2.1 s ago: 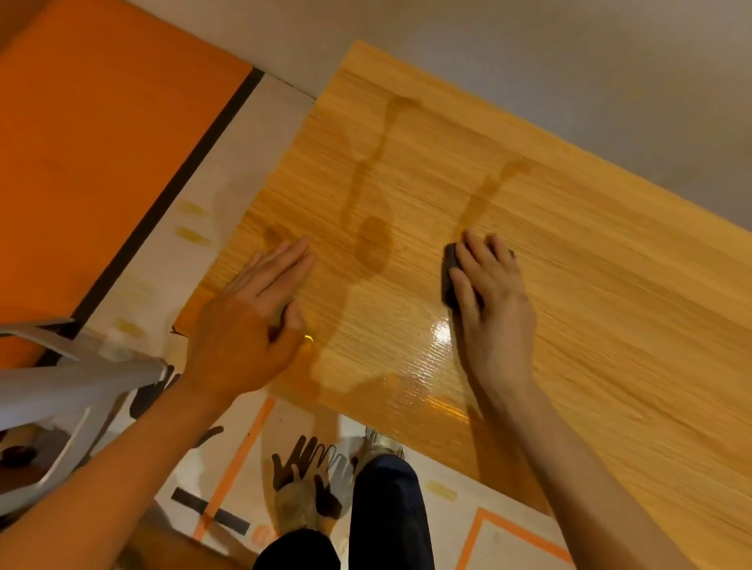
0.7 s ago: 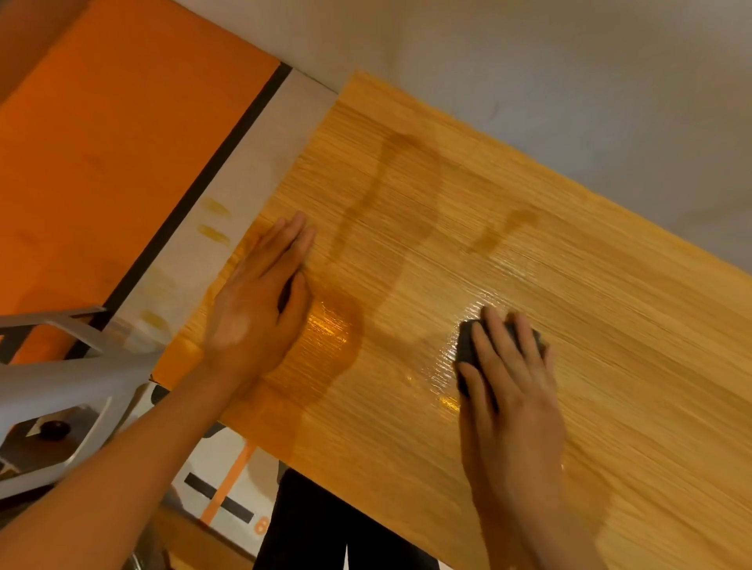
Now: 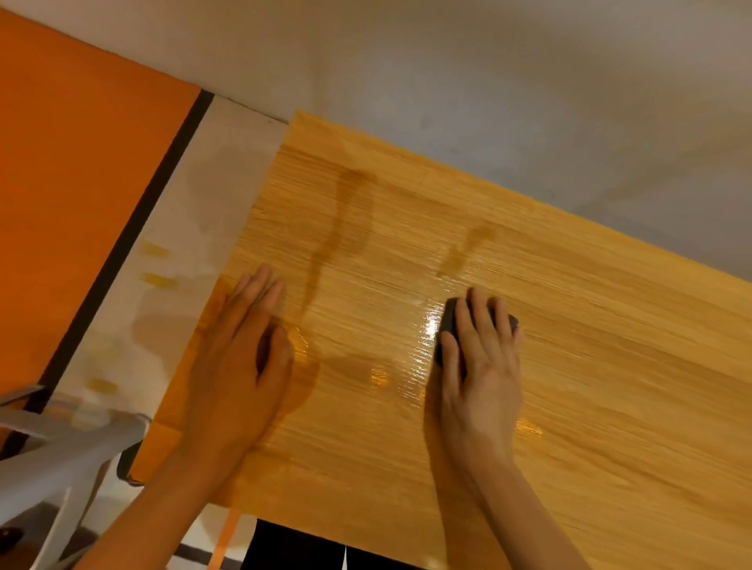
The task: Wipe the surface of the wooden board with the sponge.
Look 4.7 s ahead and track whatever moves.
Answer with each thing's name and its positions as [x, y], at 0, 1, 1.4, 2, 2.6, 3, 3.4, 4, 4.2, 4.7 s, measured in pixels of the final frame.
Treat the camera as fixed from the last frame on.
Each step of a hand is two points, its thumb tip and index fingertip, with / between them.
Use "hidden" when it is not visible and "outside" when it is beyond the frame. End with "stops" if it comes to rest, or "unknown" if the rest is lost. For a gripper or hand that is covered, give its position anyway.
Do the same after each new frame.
dark gray sponge cloth: [476, 330] [518, 301] [386, 230] [425, 211] [468, 197] [411, 163] [524, 195] [475, 178] [359, 137] [397, 151]
left hand: [280, 325]/[282, 275] [312, 236]/[316, 193] [314, 239]/[316, 192] [321, 234]/[320, 190] [321, 236]/[319, 187] [319, 240]/[318, 191] [321, 235]/[319, 189] [317, 237]/[319, 194] [315, 239]/[316, 191] [271, 314]/[266, 266]
right hand: [453, 333]/[462, 299] [497, 298]/[509, 269] [367, 237]/[382, 211] [407, 215]/[410, 184] [447, 203]/[454, 174] [391, 160]/[400, 130] [517, 180]/[509, 178] [465, 158]/[460, 171] [347, 114]/[355, 135] [379, 133]/[377, 145]

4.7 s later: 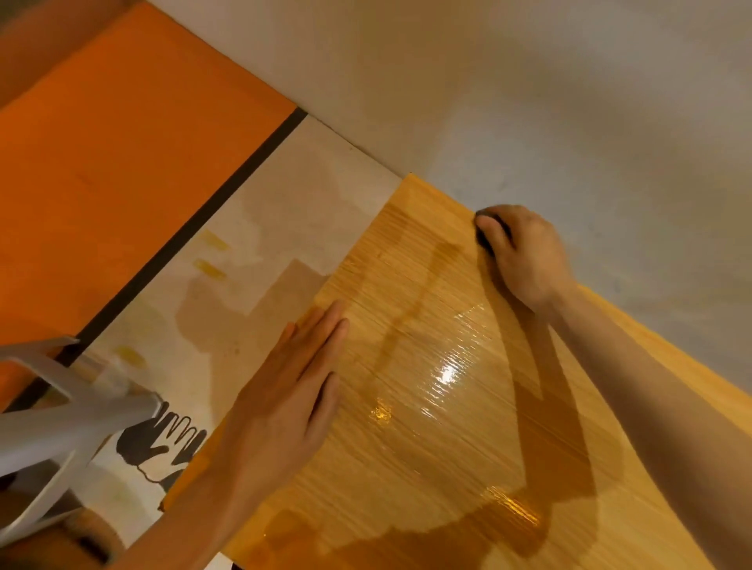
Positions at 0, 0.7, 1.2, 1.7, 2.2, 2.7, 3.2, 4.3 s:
dark gray sponge cloth: [497, 233] [411, 206] [442, 199] [488, 229] [504, 254] [535, 274] [528, 293] [413, 247]
left hand: [338, 371]/[344, 319] [336, 373]/[343, 317] [336, 372]/[345, 317] [337, 375]/[343, 320] [337, 372]/[343, 317] [334, 369]/[342, 317] [263, 456]/[252, 395] [254, 449]/[241, 390]
right hand: [485, 213]/[475, 221] [393, 215]/[388, 200] [423, 192]/[425, 171] [471, 221]/[482, 197] [488, 248]/[501, 222] [524, 266]/[532, 241] [515, 290]/[520, 262] [397, 249]/[397, 217]

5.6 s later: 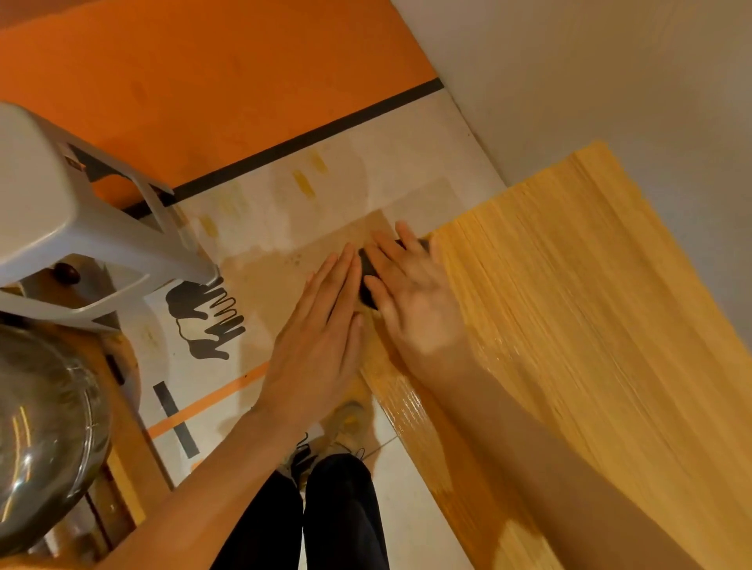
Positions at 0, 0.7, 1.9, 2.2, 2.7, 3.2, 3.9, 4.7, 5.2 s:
dark gray sponge cloth: [391, 270] [529, 263] [492, 308] [422, 273] [337, 297] [341, 309] [390, 385] [450, 482] outside
left hand: [360, 307]/[352, 258] [353, 309]/[351, 257] [341, 326]/[310, 268] [338, 322]/[313, 268] [314, 328]/[317, 286] [290, 325]/[313, 294] [333, 339]/[325, 279] [373, 399]/[389, 338] outside/[515, 541]
right hand: [371, 277]/[370, 245] [516, 259]/[524, 235] [486, 306]/[502, 279] [412, 283]/[410, 245] [321, 285]/[319, 283] [325, 317]/[326, 277] [371, 402]/[388, 361] [421, 492]/[450, 444] outside

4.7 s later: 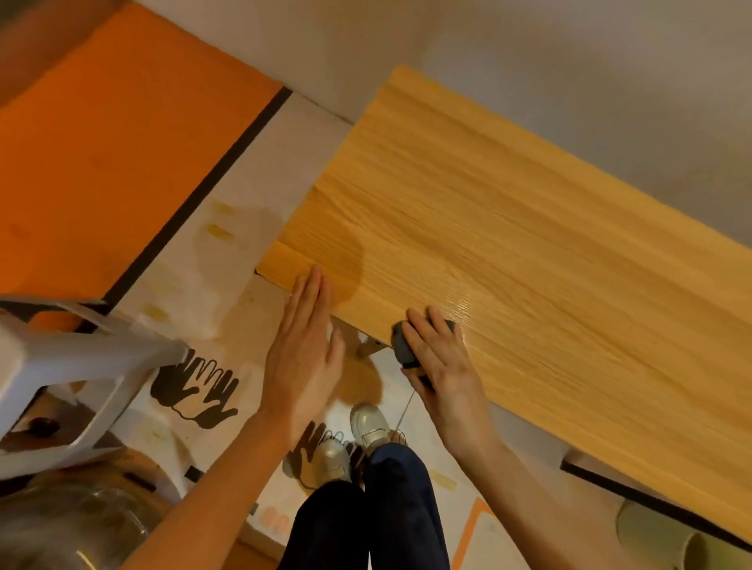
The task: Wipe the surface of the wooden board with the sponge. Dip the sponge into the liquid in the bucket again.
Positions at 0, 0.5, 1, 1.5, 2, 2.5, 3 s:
dark gray sponge cloth: [419, 344] [546, 451] outside outside outside outside outside
left hand: [337, 323]/[323, 273] [474, 391]/[476, 352] outside outside outside outside outside
right hand: [406, 365]/[404, 320] [548, 475]/[546, 427] outside outside outside outside outside

